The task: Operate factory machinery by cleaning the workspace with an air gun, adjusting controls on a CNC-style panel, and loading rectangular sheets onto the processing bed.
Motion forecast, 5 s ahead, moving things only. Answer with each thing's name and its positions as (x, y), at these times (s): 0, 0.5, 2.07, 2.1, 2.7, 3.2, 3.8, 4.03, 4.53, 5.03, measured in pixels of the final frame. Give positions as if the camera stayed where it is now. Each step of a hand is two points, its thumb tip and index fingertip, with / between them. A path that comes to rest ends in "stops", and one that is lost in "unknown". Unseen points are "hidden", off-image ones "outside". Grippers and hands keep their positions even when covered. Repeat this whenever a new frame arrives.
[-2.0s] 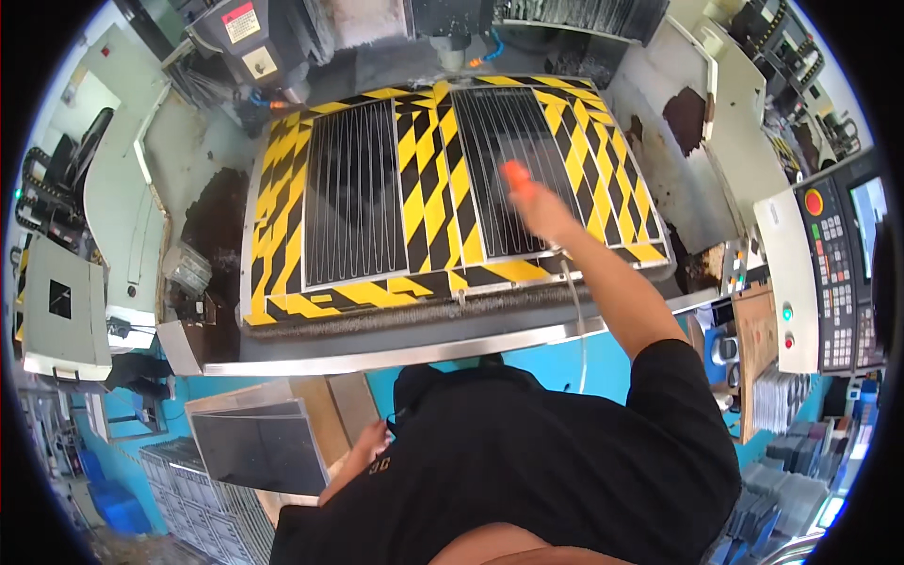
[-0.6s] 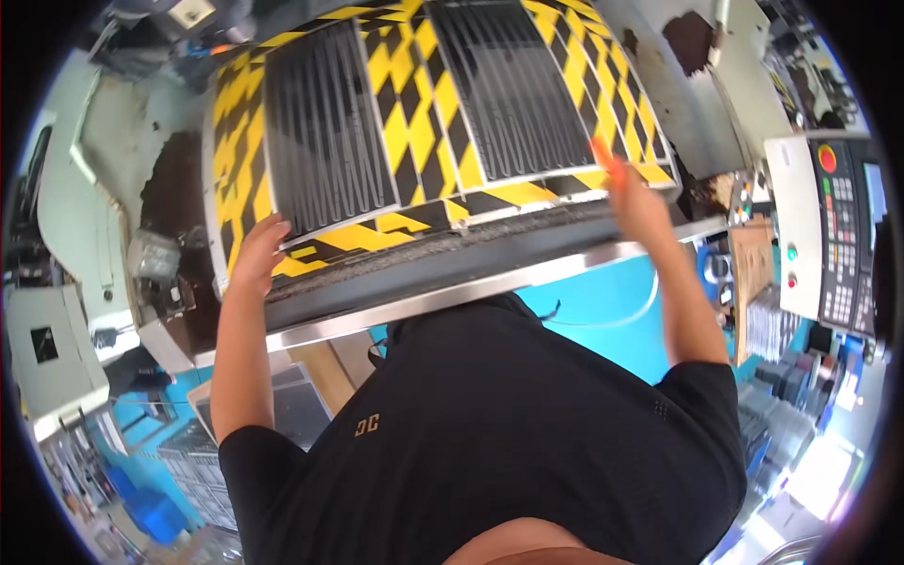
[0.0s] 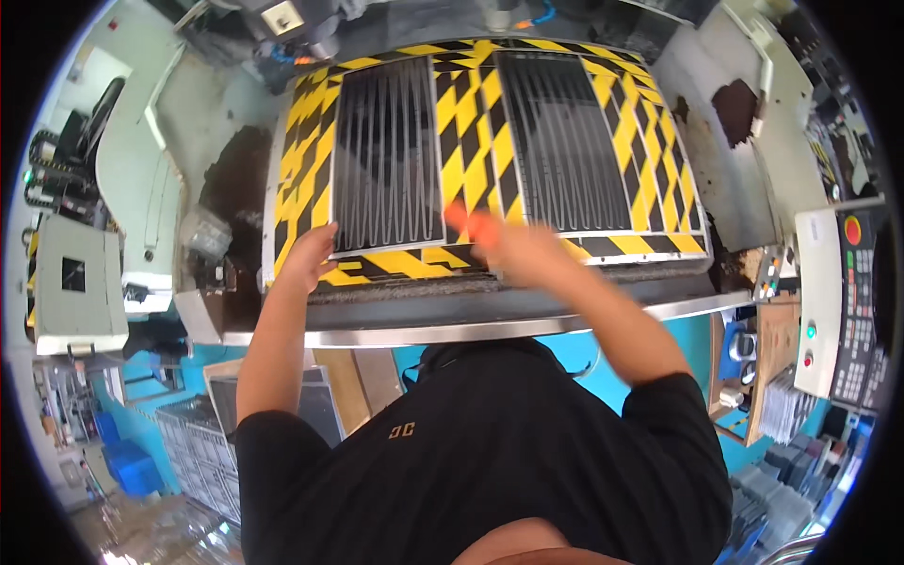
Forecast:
orange air gun: (473, 225) (710, 269) (722, 294) (722, 294) (722, 294) (722, 294) (722, 294) (676, 236) (457, 486) (446, 354)
black sheet with cut grooves: (386, 151) (386, 151) (386, 150) (386, 150) (403, 163) (412, 224) (311, 558) outside (331, 549) (331, 549)
black sheet with cut grooves: (566, 140) (566, 140) (563, 135) (562, 133) (572, 133) (440, 208) (321, 536) (357, 558) hidden hidden
left hand: (336, 222)/(331, 226) (334, 221)/(332, 221) (331, 224)/(331, 227) (331, 223)/(331, 227) (357, 236)/(353, 210) (400, 284)/(391, 249) outside/(343, 561) outside (349, 495)/(337, 485) (307, 434)/(298, 421)
right hand: (508, 241)/(516, 222) (701, 281)/(705, 270) (621, 184)/(637, 205) (621, 184)/(637, 204) (639, 182)/(630, 170) (522, 242)/(525, 221) (617, 277)/(615, 272) (645, 251)/(653, 236) (472, 497)/(473, 476) (465, 373)/(485, 353)

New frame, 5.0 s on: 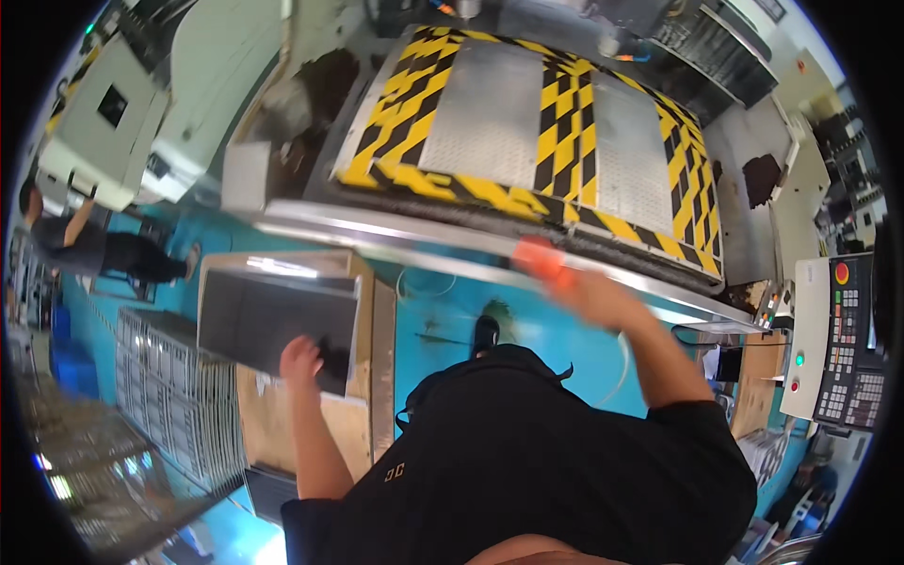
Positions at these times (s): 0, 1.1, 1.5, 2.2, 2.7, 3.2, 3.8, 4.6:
orange air gun: (541, 261) (496, 193) (577, 213) (476, 218) (659, 239) (627, 106) (519, 91) (690, 229)
plain glossy black sheet: (274, 326) (278, 340) (268, 333) (325, 349) (266, 304) (175, 275) (190, 242) (235, 165)
left hand: (306, 353)/(300, 337) (280, 378)/(289, 380) (255, 376)/(256, 369) (378, 333)/(426, 315) (324, 296)/(356, 271) (232, 277)/(265, 252) (247, 233)/(276, 221) (328, 208)/(317, 240)
right hand: (547, 290)/(558, 285) (527, 199)/(539, 194) (589, 231)/(603, 232) (476, 258)/(484, 249) (651, 258)/(656, 266) (586, 116)/(593, 127) (526, 106)/(538, 117) (679, 252)/(690, 259)

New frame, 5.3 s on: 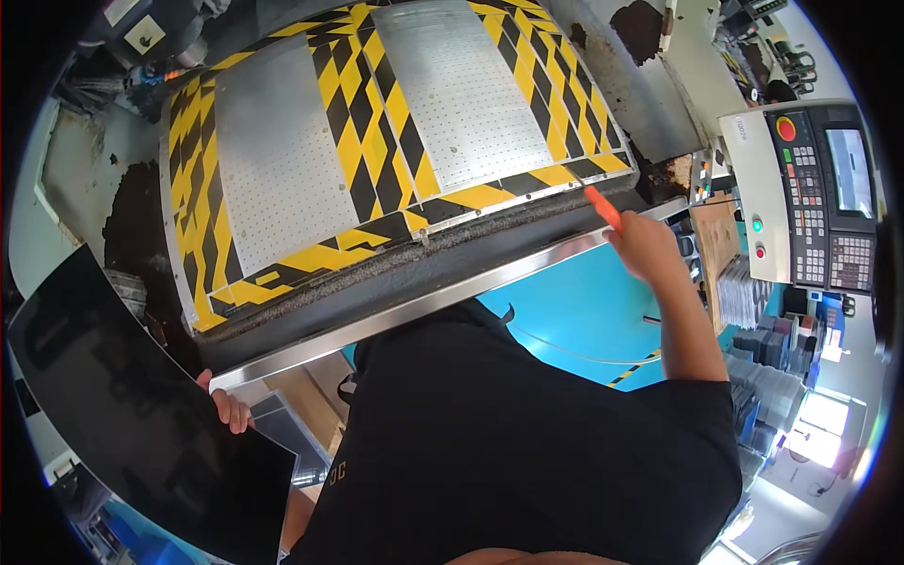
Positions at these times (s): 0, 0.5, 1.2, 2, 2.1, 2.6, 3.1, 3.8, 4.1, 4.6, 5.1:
orange air gun: (603, 208) (464, 133) (520, 79) (279, 96) (285, 96) (550, 167) (564, 236) stops
plain glossy black sheet: (141, 417) (149, 448) (149, 454) (235, 269) (256, 258) (279, 158) (277, 142) (273, 158) (270, 148) (272, 147) (273, 157)
left hand: (198, 375)/(217, 422) (201, 405)/(228, 440) (202, 399)/(226, 434) (201, 313)/(211, 305) (205, 296)/(215, 291) (222, 187)/(229, 186) (231, 164)/(237, 167) (248, 248)/(246, 203) (249, 256)/(248, 209) (248, 254)/(248, 206) (236, 258)/(227, 214)
right hand: (610, 234)/(627, 232) (473, 149)/(493, 142) (518, 104)/(539, 108) (291, 127)/(315, 120) (293, 114)/(317, 109) (544, 186)/(553, 178) (351, 163)/(357, 165) (342, 176)/(351, 173) (345, 183)/(354, 180) (345, 181)/(354, 178) (474, 285)/(480, 293)

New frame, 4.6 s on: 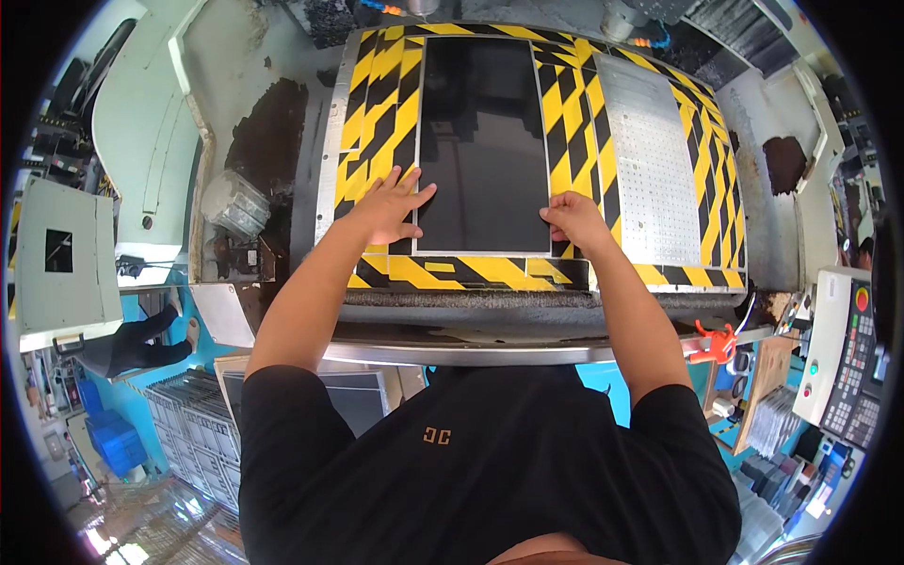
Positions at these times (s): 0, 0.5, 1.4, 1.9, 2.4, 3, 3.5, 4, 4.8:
orange air gun: (718, 345) (718, 345) (738, 310) (687, 320) (652, 145) (705, 209) (744, 231) (763, 336) (763, 336)
plain glossy black sheet: (356, 400) (356, 400) (315, 420) (311, 418) (302, 448) (597, 263) (675, 191) (670, 168) (650, 185)
left hand: (416, 233)/(434, 186) (406, 232)/(413, 185) (351, 437)/(346, 455) (337, 450)/(346, 444) (315, 479)/(317, 462) (497, 345)/(493, 315) (634, 210)/(636, 209) (636, 179)/(638, 182) (607, 233)/(622, 199)
right hand: (543, 210)/(551, 211) (631, 352)/(625, 358) (727, 324)/(728, 314) (685, 339)/(698, 331) (648, 168)/(660, 168) (696, 229)/(699, 230) (738, 254)/(739, 247) (747, 262)/(754, 249) (692, 222)/(689, 218)

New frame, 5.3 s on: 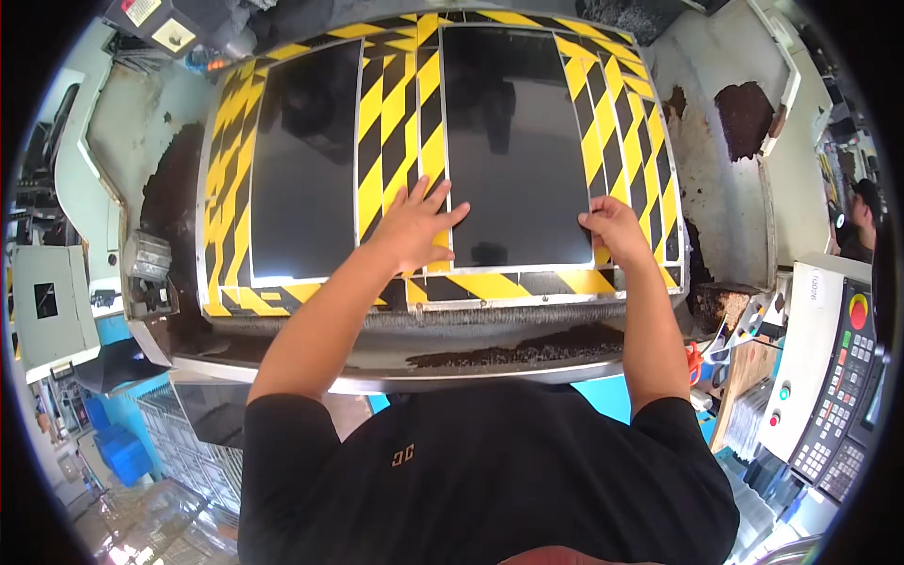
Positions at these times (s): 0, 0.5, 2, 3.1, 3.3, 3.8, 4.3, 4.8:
left hand: (449, 251)/(466, 203) (452, 252)/(470, 204) (343, 276)/(336, 226) (381, 177)/(346, 145) (385, 168)/(349, 136) (379, 174)/(351, 145) (375, 228)/(340, 197) (354, 242)/(328, 209)
right hand: (583, 214)/(587, 211) (586, 216)/(588, 210) (744, 304)/(766, 304) (739, 303)/(763, 303) (738, 306)/(764, 307) (734, 303)/(760, 305) (733, 305)/(758, 313) (727, 303)/(758, 314)

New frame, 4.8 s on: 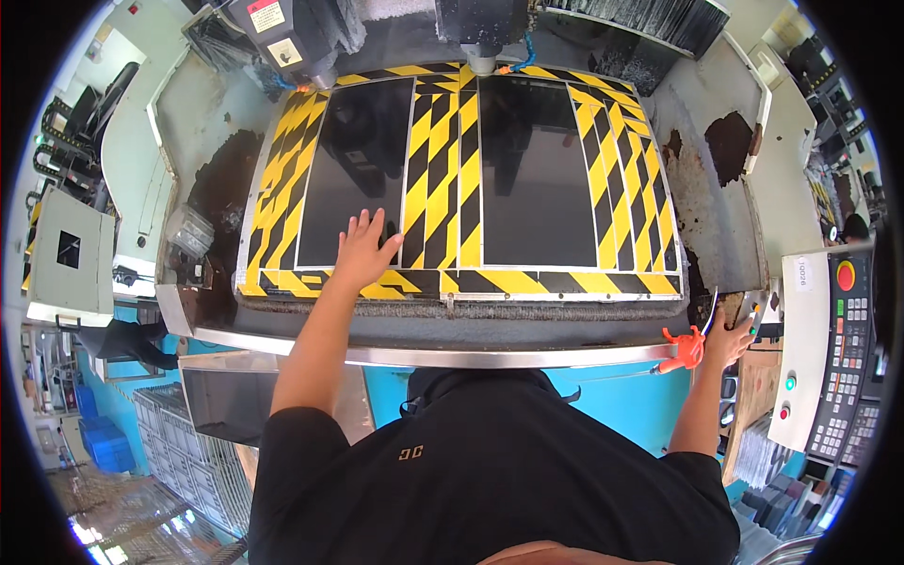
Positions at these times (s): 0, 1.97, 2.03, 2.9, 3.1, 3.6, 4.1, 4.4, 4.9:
orange air gun: (685, 350) (507, 413) (589, 357) (631, 370) stops
left hand: (399, 238)/(378, 211) (314, 456)/(312, 448) (301, 457)/(302, 456) (297, 435)/(308, 441) (299, 432)/(311, 441) (315, 433)/(317, 436) (309, 438)/(314, 436) (296, 429)/(305, 424) (388, 446)/(398, 445)
right hand: (724, 310)/(755, 318) (517, 434)/(527, 416) (582, 350)/(593, 339) (592, 488)/(594, 483) (592, 486)/(594, 482) (562, 518)/(565, 513) (535, 526)/(537, 524) (526, 520)/(533, 516) (527, 536)/(529, 538)

